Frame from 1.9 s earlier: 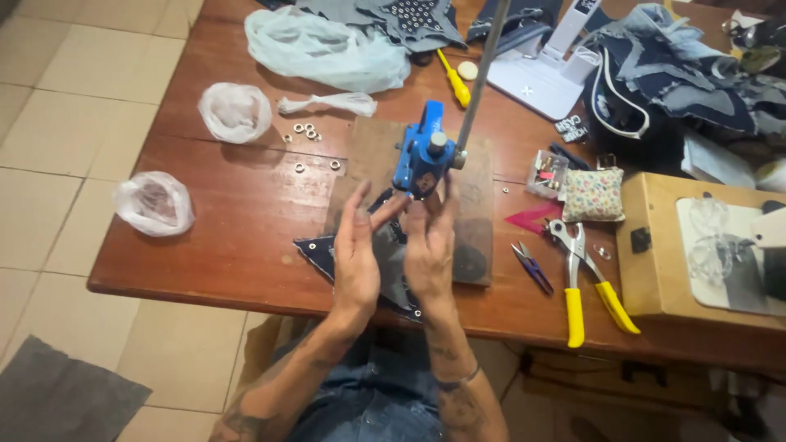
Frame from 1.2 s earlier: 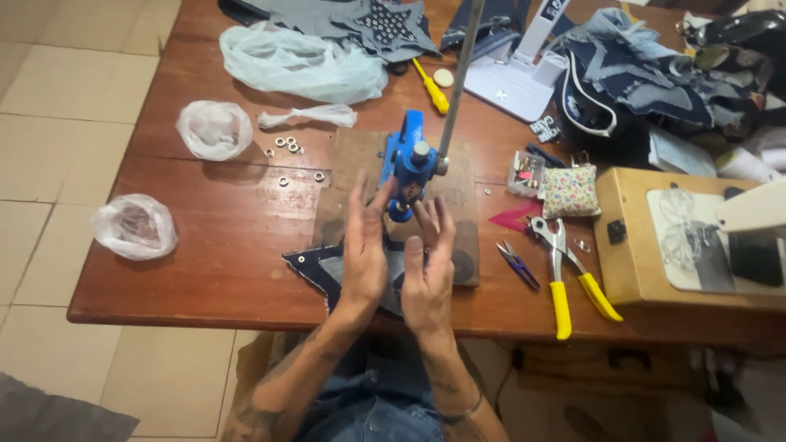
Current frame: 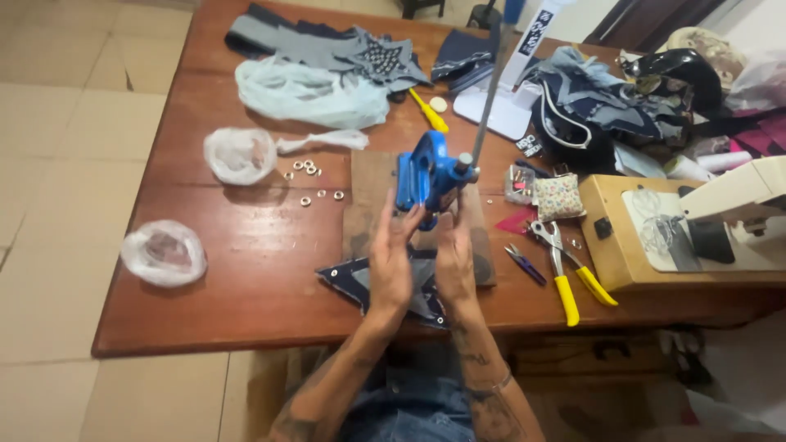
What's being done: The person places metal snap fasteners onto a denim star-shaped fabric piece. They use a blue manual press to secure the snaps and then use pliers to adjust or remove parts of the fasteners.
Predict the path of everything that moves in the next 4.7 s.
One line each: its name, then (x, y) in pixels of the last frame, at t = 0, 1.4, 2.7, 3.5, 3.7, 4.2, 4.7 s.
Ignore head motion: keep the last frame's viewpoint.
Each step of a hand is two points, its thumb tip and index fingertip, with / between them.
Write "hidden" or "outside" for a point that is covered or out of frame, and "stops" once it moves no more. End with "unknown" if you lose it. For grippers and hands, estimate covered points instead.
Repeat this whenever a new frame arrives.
yellow-handled punch pliers: (562, 259) (562, 259) (564, 262) (497, 326) (454, 341) (438, 362) (434, 369)
purple thread snips: (526, 264) (526, 264) (526, 264) (526, 264) (526, 264) (523, 255) (499, 330)
left hand: (394, 219)/(389, 186) (303, 233)/(270, 203) (287, 278)/(285, 262) (472, 335)/(464, 294) (457, 332)/(458, 317) (442, 343)/(431, 364) (445, 341)/(430, 365)
right hand: (450, 213)/(463, 181) (518, 271)/(561, 246) (578, 275)/(592, 262) (493, 337)/(487, 332) (447, 368)/(432, 339) (519, 262)/(527, 253) (491, 335)/(497, 333)

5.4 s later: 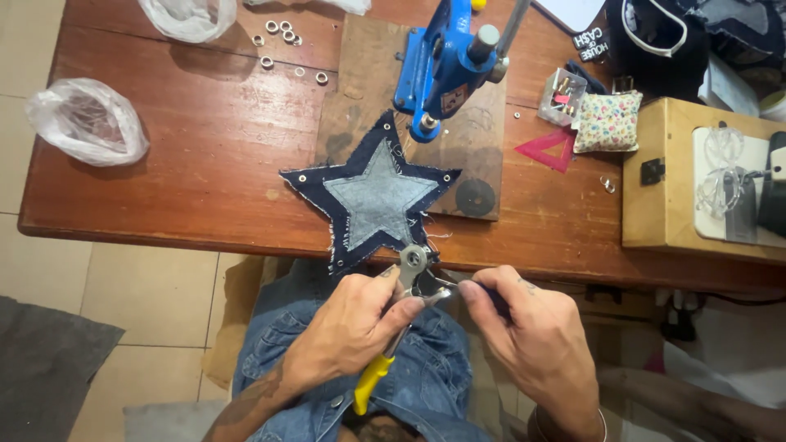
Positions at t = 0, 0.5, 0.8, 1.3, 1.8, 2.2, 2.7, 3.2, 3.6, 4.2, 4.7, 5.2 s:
yellow-handled punch pliers: (398, 319) (399, 318) (399, 319) (392, 329) (395, 324) (398, 323) (396, 333) (395, 324) (399, 326) (401, 324) (398, 337) (395, 328)
purple thread snips: (479, 292) (478, 289) (477, 285) (494, 288) (483, 290) (478, 288) (482, 292) stops
left hand: (420, 297)/(399, 311) (422, 296)/(398, 310) (425, 298)/(410, 294) (420, 304)/(391, 322) (419, 298)/(396, 312) (422, 300)/(398, 309) (422, 308)/(394, 323) (419, 302)/(395, 312) (424, 305)/(401, 311) (424, 303)/(406, 305) (424, 312)/(397, 328) (421, 303)/(399, 316)

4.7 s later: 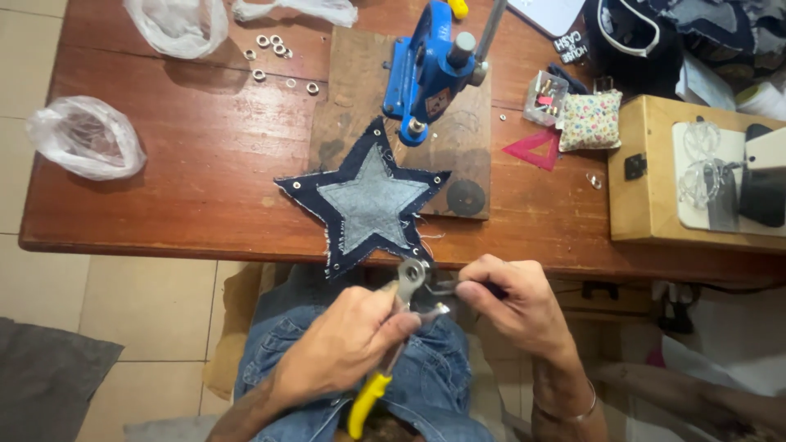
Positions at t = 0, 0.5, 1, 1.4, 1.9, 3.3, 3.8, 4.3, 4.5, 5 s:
yellow-handled punch pliers: (395, 336) (392, 328) (396, 326) (397, 322) (397, 340) (412, 328) (431, 323) (443, 328) (442, 327) (439, 345)
purple thread snips: (479, 289) (476, 290) (476, 286) (474, 286) (483, 291) (560, 203) stops
left hand: (420, 311)/(394, 329) (416, 302)/(396, 317) (418, 302)/(394, 319) (419, 301)/(399, 306) (424, 317)/(393, 334) (423, 341)/(413, 337) (414, 315)/(415, 286) (432, 315)/(432, 314) (435, 309)/(429, 321) (429, 317)/(435, 338)
right hand: (458, 288)/(462, 289) (459, 289)/(467, 288) (458, 292)/(467, 283) (456, 295)/(463, 285) (468, 291)/(470, 294) (437, 316)/(399, 287) (448, 328)/(431, 296) (472, 317)/(477, 272) (490, 315)/(487, 275) (507, 329)/(487, 294)

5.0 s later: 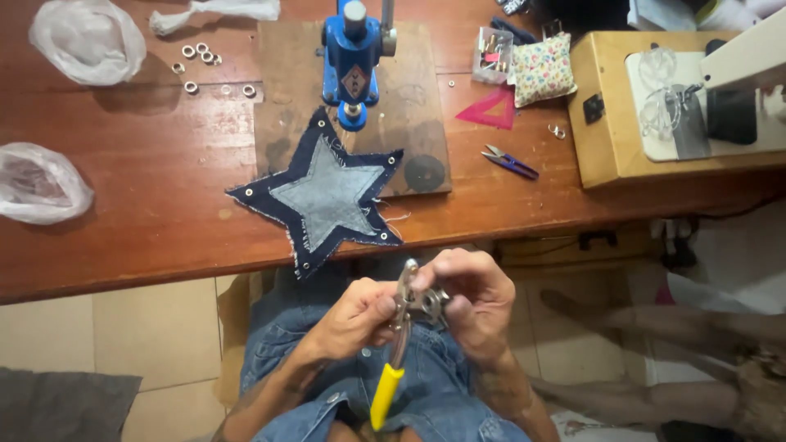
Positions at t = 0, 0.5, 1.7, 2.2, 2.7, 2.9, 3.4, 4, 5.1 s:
yellow-handled punch pliers: (403, 329) (390, 326) (386, 304) (386, 304) (386, 301) (379, 312) (381, 302) (379, 305) (384, 290)
left hand: (392, 302)/(408, 321) (378, 298)/(405, 311) (392, 317)/(374, 302) (388, 321)/(377, 304) (389, 320)/(376, 297) (389, 322)/(370, 294) (381, 320)/(370, 301) (381, 320)/(368, 306) (392, 314)/(375, 294)
right hand: (457, 303)/(439, 271) (440, 290)/(417, 305) (399, 290)/(393, 288) (390, 290)/(389, 264) (395, 298)/(394, 284) (389, 298)/(389, 300) (391, 297)/(371, 262) (382, 298)/(380, 287) (403, 269)/(379, 247)

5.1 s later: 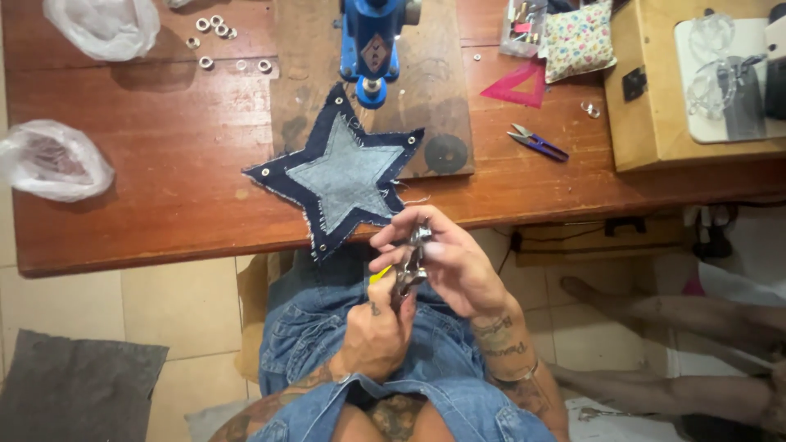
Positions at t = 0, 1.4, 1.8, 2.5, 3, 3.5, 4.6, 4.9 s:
denim star-shaped fabric piece: (343, 173) (343, 173) (343, 173) (336, 140) (342, 157) (340, 174) (360, 175) (355, 182)
yellow-handled punch pliers: (404, 270) (446, 291) (499, 206) (464, 243) (428, 278) (457, 275) (416, 252) (406, 262)
left hand: (411, 295)/(394, 274) (421, 302)/(431, 274) (432, 194)/(432, 161) (303, 146)/(300, 116) (348, 207)/(304, 218) (324, 200)/(306, 217) (325, 245)/(325, 251) (354, 239)/(352, 248)
right hand: (425, 250)/(399, 226) (473, 311)/(438, 245) (484, 257)/(478, 234) (443, 289)/(434, 254) (415, 325)/(408, 277) (451, 319)/(439, 292) (416, 290)/(404, 276) (404, 299)/(400, 292)

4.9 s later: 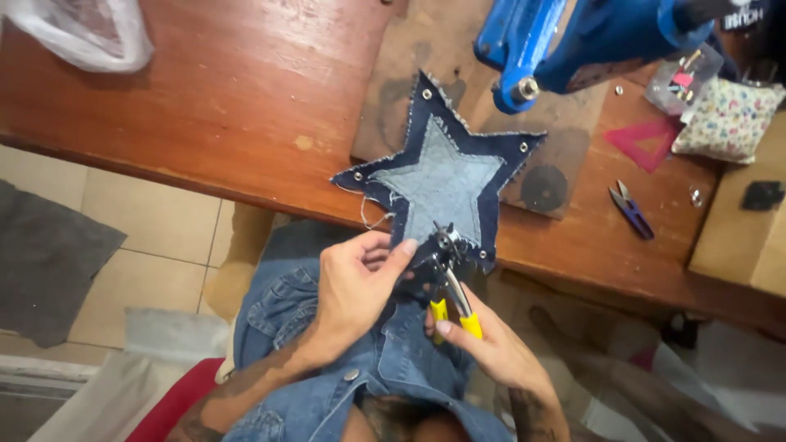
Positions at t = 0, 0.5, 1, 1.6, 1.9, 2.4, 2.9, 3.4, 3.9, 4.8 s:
left hand: (410, 242)/(401, 247) (416, 246)/(402, 224) (414, 246)/(405, 227) (414, 250)/(406, 227) (415, 248)/(406, 226) (415, 248)/(404, 226) (414, 248)/(405, 227) (414, 248)/(405, 226) (414, 247)/(406, 224) (413, 252)/(407, 231)
right hand: (437, 323)/(429, 308) (441, 321)/(431, 300) (437, 318)/(414, 309) (435, 316)/(414, 306) (433, 315)/(410, 305) (430, 316)/(412, 304) (429, 313)/(415, 307) (429, 313)/(417, 310) (429, 312)/(418, 308) (411, 313)/(424, 327)

